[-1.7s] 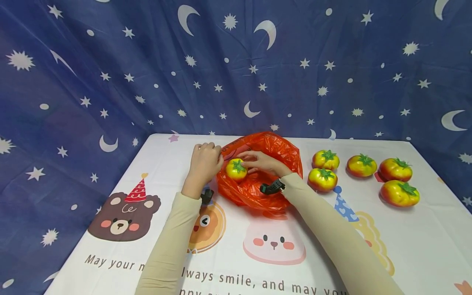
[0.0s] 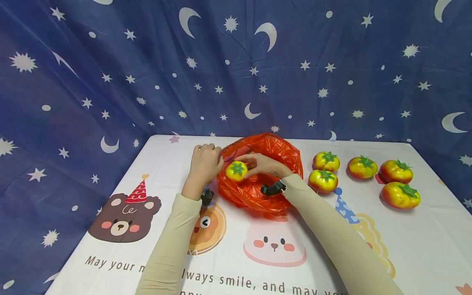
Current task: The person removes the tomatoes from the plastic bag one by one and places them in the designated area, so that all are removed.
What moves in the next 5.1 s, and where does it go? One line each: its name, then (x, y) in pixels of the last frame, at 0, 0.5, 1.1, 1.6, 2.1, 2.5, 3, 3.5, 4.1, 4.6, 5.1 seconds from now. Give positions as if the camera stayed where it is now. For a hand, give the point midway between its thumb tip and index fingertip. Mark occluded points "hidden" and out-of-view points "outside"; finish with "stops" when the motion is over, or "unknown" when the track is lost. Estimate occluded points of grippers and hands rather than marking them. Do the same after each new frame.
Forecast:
yellow-red tomato with green stem: (237, 171) (238, 169) (244, 165) (251, 159) (260, 153) (271, 149) (289, 145) (307, 148) (330, 155) (347, 163) (358, 174)
right hand: (238, 168) (240, 166) (247, 162) (254, 156) (263, 151) (275, 146) (292, 143) (312, 145) (335, 151) (352, 159) (364, 171)

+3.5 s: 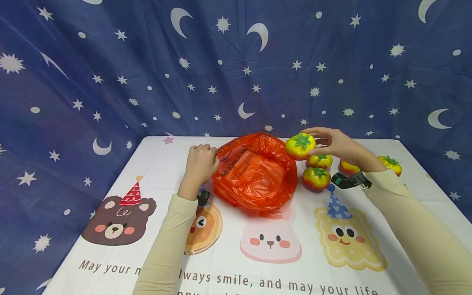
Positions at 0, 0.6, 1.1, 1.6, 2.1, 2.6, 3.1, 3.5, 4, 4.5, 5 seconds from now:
yellow-red tomato with green stem: (300, 146) (322, 152) (338, 160) (350, 170) (352, 174) (350, 179) (348, 181) (347, 184) stops
right hand: (304, 143) (327, 149) (344, 156) (355, 167) (359, 172) (356, 176) (353, 180) stops

